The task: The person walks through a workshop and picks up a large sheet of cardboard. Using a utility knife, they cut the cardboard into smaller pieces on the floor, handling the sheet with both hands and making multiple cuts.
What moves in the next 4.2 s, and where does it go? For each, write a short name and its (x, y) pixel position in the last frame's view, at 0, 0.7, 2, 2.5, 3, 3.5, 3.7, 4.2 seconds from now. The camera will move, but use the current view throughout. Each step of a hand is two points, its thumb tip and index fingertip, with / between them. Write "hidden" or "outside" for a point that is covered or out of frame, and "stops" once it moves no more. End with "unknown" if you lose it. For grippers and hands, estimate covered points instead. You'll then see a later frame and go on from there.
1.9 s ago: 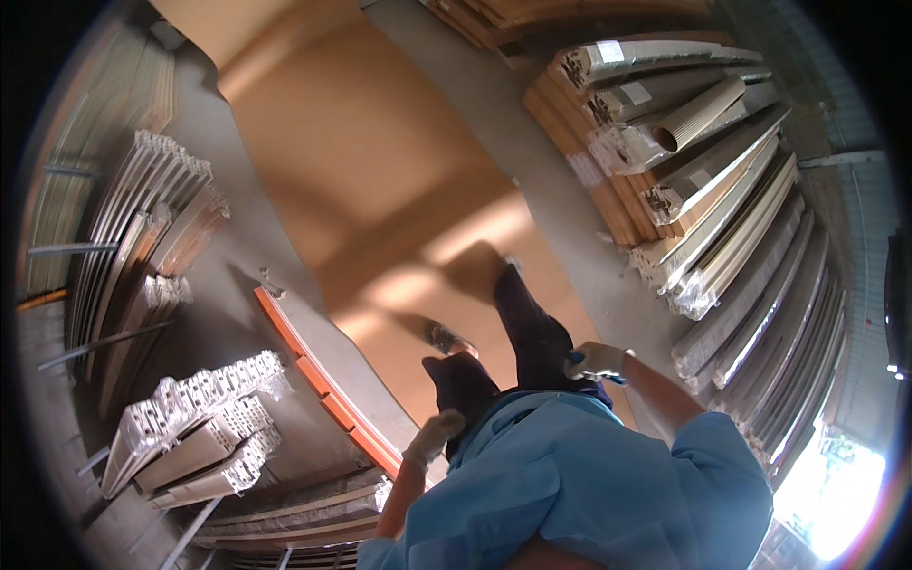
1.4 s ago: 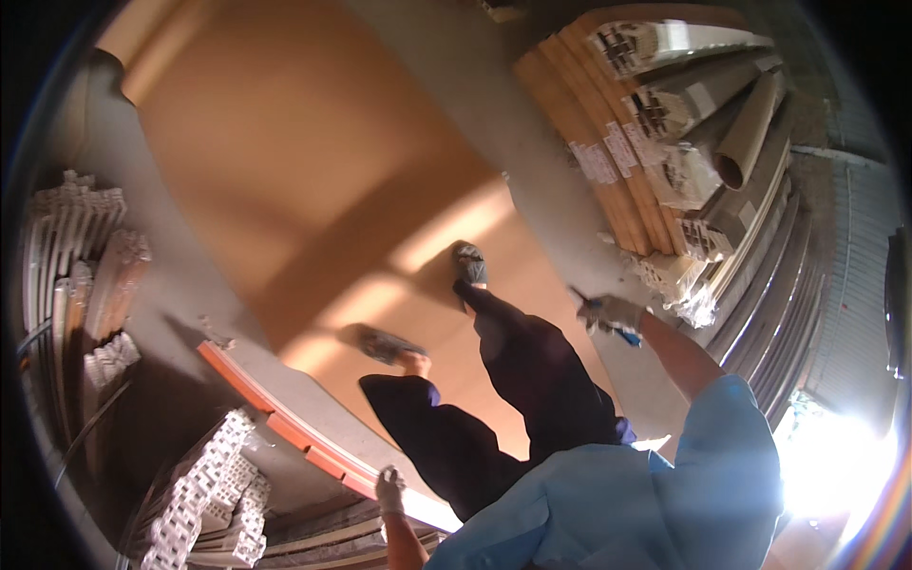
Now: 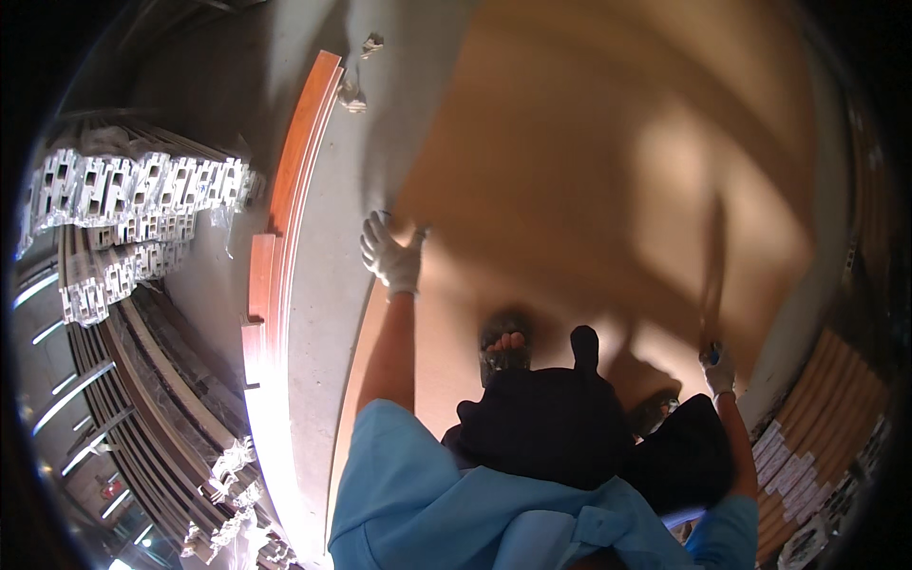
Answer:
blue utility knife: (714, 355) (605, 246) hidden hidden hidden (626, 333) (632, 332) (738, 397)
left hand: (432, 227)/(382, 213) (395, 218)/(375, 202) (416, 230)/(399, 220) (411, 229)/(396, 219) (402, 224)/(387, 215) (559, 282)/(567, 256) (549, 273)/(554, 251) (550, 270)/(555, 248)
right hand: (701, 355)/(716, 340) (594, 252)/(603, 241) (430, 233)/(433, 226) (475, 255)/(474, 250) (585, 307)/(583, 302) (585, 312)/(586, 309) (601, 317)/(598, 310) (721, 387)/(714, 370)

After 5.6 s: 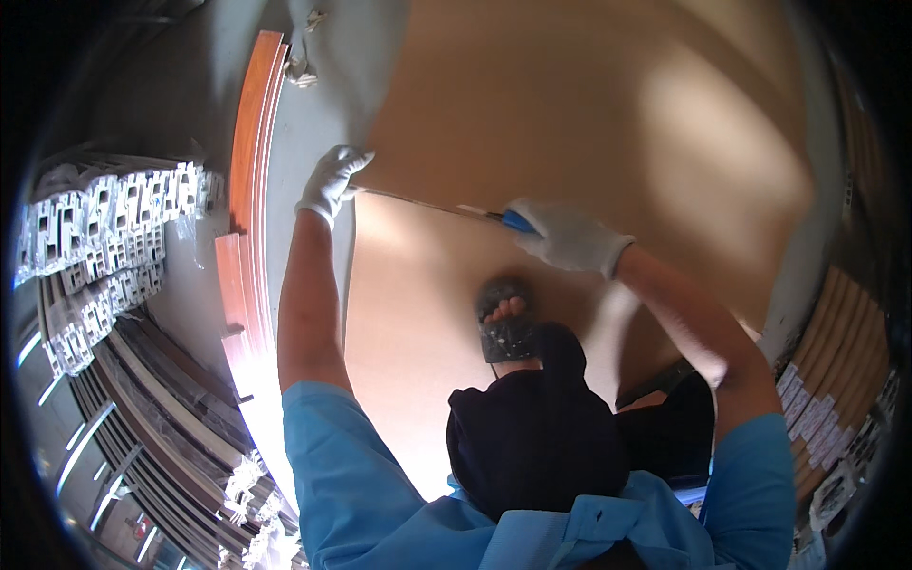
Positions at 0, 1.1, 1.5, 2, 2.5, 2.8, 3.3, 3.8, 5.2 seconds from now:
blue utility knife: (516, 221) (622, 264) (634, 272) (703, 317) (631, 272) (628, 272) (679, 299) (694, 304) (759, 335)
large brown cardboard sheet: (591, 121) (595, 136) (600, 139) (602, 147) (604, 144) (604, 148) (610, 146) (628, 146) (603, 134)
left hand: (367, 150)/(366, 153) (345, 152)/(371, 145) (507, 203)/(529, 200) (576, 206)/(589, 220) (581, 206)/(590, 214) (578, 203)/(586, 213) (568, 196)/(579, 201) (602, 206)/(614, 204) (411, 159)/(399, 140)
right hand: (522, 234)/(516, 211) (638, 277)/(637, 266) (652, 288)/(651, 275) (705, 327)/(710, 318) (643, 285)/(645, 278) (641, 284)/(641, 277) (690, 308)/(688, 300) (702, 314)/(703, 310) (760, 315)/(756, 318)

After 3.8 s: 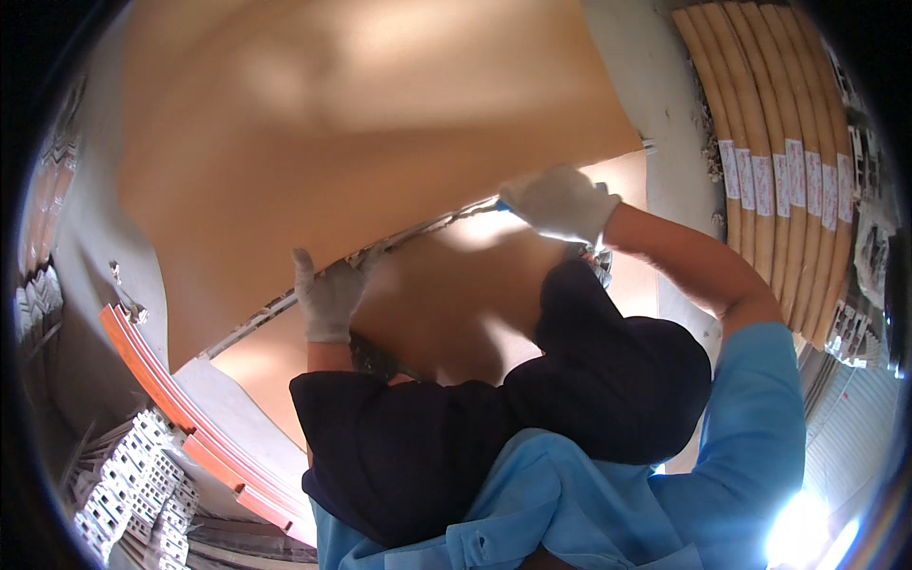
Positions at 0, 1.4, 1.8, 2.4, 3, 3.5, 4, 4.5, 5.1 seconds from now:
blue utility knife: (506, 204) (656, 146) (686, 107) (656, 169) (663, 163) (657, 171) (669, 185) (670, 253) hidden
large brown cardboard sheet: (363, 121) (351, 127) (357, 123) (362, 131) (354, 161) (352, 134) (352, 134) (359, 49) outside
long silver metal bar: (435, 224) hidden (457, 210) (463, 233) (412, 254) (409, 266) (473, 230) (473, 300) (473, 300)
left hand: (295, 250)/(328, 218) (228, 306)/(214, 299) (261, 323)/(257, 308) (263, 321)/(246, 308) (250, 349)/(234, 337) (286, 330)/(265, 316) (258, 314)/(262, 303) (211, 259)/(218, 233) unknown
right hand: (524, 205)/(524, 200) (640, 126)/(638, 133) (666, 90)/(670, 105) (642, 145)/(643, 156) (644, 146)/(649, 156) (640, 153)/(643, 162) (664, 154)/(661, 163) (677, 219)/(671, 226) unknown

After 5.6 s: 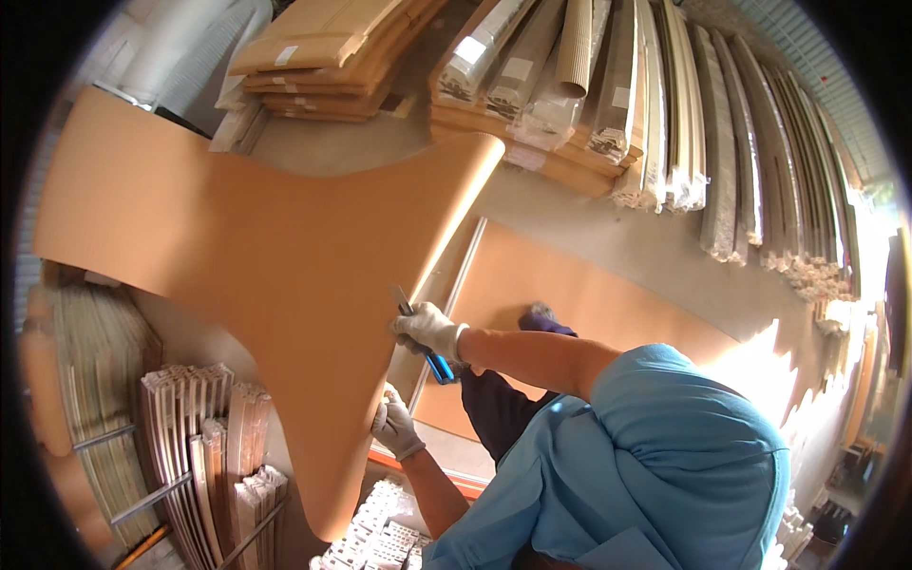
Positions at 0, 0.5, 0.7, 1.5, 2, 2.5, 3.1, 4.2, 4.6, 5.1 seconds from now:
blue utility knife: (425, 342) (529, 361) (577, 342) (669, 382) (722, 374) (747, 398) (787, 404) (810, 391) (812, 391) (794, 387)
large brown cardboard sheet: (292, 256) (333, 247) (336, 265) (422, 358) (530, 376) (591, 441) (706, 413) (745, 428) (745, 435) (734, 435)
left hand: (375, 400)/(368, 385) (451, 407)/(480, 400) (465, 424)/(482, 430) (550, 509)/(552, 499) (659, 466)/(661, 458) (717, 470)/(718, 464) (753, 485)/(747, 474) (773, 465)/(768, 461) (777, 456)/(774, 453) (761, 464)/(760, 459)
right hand: (395, 322)/(403, 328) (496, 354)/(502, 355) (562, 356)/(557, 347) (663, 365)/(642, 366) (717, 352)/(701, 360) (750, 373)/(747, 378) (789, 393)/(789, 390) (811, 382)/(812, 382) (812, 384)/(811, 386) (790, 382)/(790, 382)

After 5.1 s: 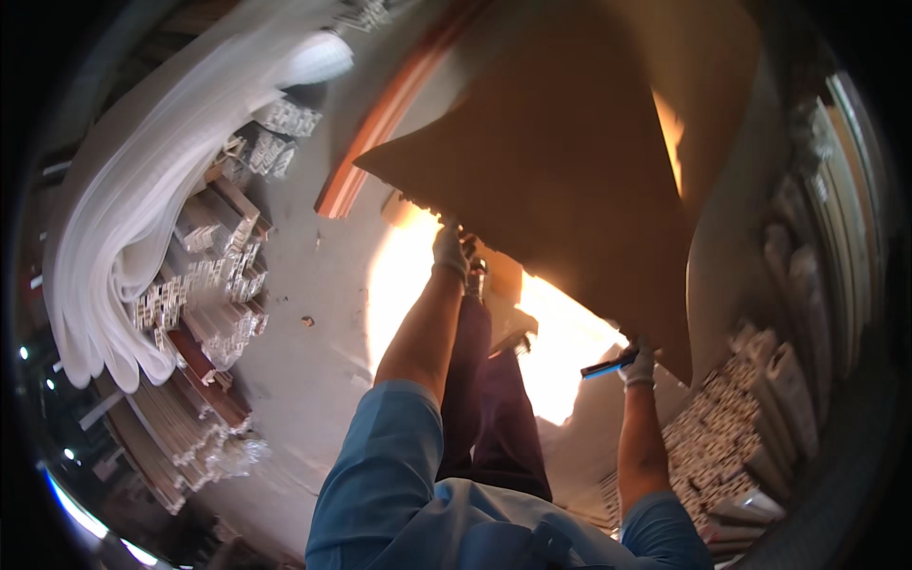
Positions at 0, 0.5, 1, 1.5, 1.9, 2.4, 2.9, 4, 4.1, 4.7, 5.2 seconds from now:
blue utility knife: (610, 365) (556, 374) (541, 362) (536, 354) (529, 350) (524, 442) (561, 491) (815, 163) (826, 97) (806, 98) hidden
large brown cardboard sheet: (563, 150) (517, 242) (494, 247) (502, 257) (520, 260) hidden hidden hidden hidden hidden hidden
left hand: (456, 213)/(463, 221) (421, 237)/(422, 240) (410, 236)/(409, 234) (402, 233)/(403, 233) (395, 234)/(399, 236) (382, 298)/(377, 302) (370, 335)/(372, 331) outside/(601, 5) outside/(610, 3) unknown
right hand: (642, 330)/(638, 337) (578, 354)/(575, 358) (558, 348)/(557, 349) (559, 339)/(554, 342) (558, 331)/(553, 336) (530, 406)/(523, 416) (571, 456)/(567, 456) (806, 143)/(807, 148) (817, 76)/(816, 81) (797, 84)/(797, 88) unknown

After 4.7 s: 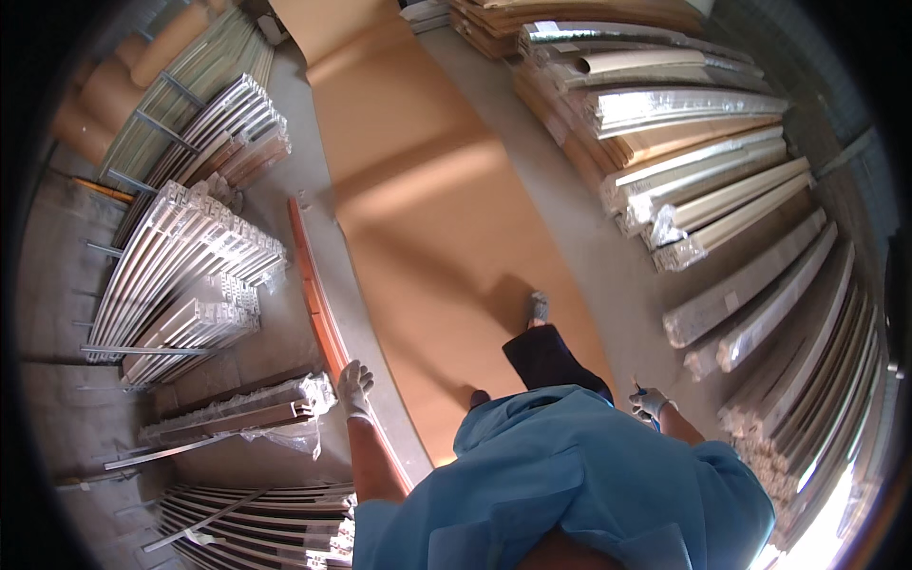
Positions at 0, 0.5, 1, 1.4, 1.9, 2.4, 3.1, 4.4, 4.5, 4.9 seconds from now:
blue utility knife: (646, 403) (625, 204) (619, 180) (631, 141) (629, 125) (617, 120) (583, 116) (517, 151) (518, 154) (524, 163)
left hand: (358, 366)/(360, 365) (452, 340)/(454, 345) (395, 165)/(397, 171) (458, 161)/(456, 170) (468, 141)/(465, 154) (470, 172)/(468, 184) (498, 145)/(500, 148) (333, 231)/(328, 242) (336, 233)/(331, 243) (329, 250)/(324, 259)
right hand: (629, 395)/(632, 397) (605, 194)/(609, 198) (603, 174)/(606, 180) (616, 132)/(619, 139) (613, 120)/(617, 125) (603, 115)/(606, 120) (571, 123)/(576, 124) (510, 148)/(512, 151) (510, 150)/(514, 154) (515, 157)/(521, 161)

